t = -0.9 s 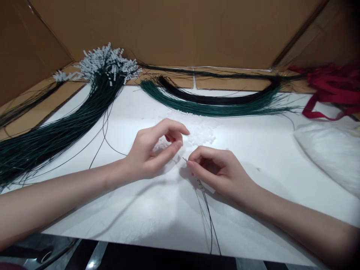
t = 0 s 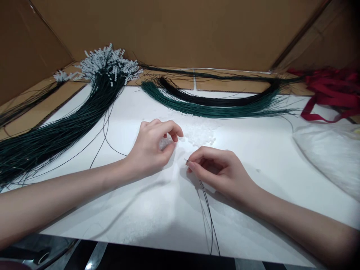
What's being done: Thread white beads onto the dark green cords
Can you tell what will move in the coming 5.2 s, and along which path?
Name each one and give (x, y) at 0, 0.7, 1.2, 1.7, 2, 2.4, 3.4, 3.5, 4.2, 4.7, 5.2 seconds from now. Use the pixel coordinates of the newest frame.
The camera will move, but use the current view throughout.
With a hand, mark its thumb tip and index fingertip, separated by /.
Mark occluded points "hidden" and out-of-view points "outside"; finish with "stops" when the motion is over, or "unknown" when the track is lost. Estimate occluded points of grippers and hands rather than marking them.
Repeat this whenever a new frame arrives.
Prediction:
left hand: (170, 143)/(181, 139) (174, 142)/(184, 141) (186, 152)/(192, 143) (188, 154)/(192, 143) stops

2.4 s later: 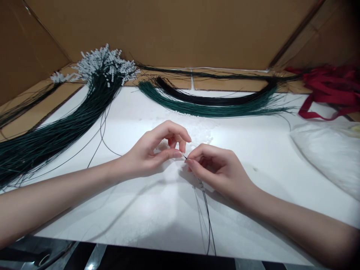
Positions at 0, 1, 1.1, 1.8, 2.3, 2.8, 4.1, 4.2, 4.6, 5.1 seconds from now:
left hand: (185, 154)/(188, 143) (184, 155)/(188, 143) (184, 155)/(188, 143) (183, 156)/(188, 142) (183, 156)/(189, 142) (183, 156)/(189, 141) (184, 158)/(191, 143) (185, 157)/(191, 144) (184, 156)/(190, 149) (185, 156)/(190, 150)

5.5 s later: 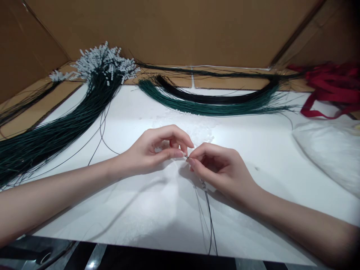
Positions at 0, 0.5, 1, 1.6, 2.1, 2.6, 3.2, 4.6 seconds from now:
left hand: (185, 155)/(191, 149) (186, 156)/(192, 148) (185, 157)/(191, 149) (186, 158)/(191, 147) (185, 159)/(193, 148) (186, 162)/(196, 157) (186, 160)/(195, 155) (182, 157)/(190, 149)
right hand: (192, 162)/(191, 168) (191, 161)/(190, 168) (190, 162)/(191, 169) (190, 163)/(191, 170) (190, 163)/(191, 170) (190, 163)/(190, 170) (189, 161)/(190, 164) (190, 154)/(192, 167)

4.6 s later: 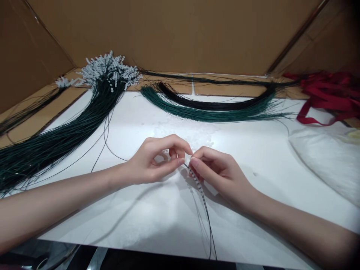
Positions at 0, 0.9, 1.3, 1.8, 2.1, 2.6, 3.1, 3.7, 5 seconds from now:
left hand: (184, 163)/(191, 155) (183, 162)/(190, 156) (184, 164)/(191, 156) (185, 165)/(190, 160) (177, 144)/(181, 140) (175, 146)/(183, 145) (180, 150)/(187, 145) (185, 161)/(189, 151) (186, 165)/(191, 153)
right hand: (191, 160)/(193, 172) (193, 177)/(189, 159) (191, 164)/(189, 160) (186, 167)/(189, 178) (187, 167)/(190, 177) (187, 168)/(190, 177) (187, 168)/(191, 177) (189, 168)/(191, 177) (192, 171)/(197, 179)

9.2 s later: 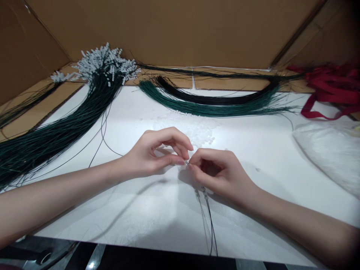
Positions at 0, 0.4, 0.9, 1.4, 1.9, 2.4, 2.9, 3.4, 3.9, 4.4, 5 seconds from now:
right hand: (193, 169)/(196, 177) (192, 169)/(196, 177) (192, 169)/(196, 177) (193, 170)/(196, 178) (193, 171)/(195, 178) (192, 172)/(195, 179) (192, 171)/(193, 179) (192, 171)/(195, 179) (192, 170)/(194, 178) (191, 169)/(194, 177) (188, 160)/(193, 163)

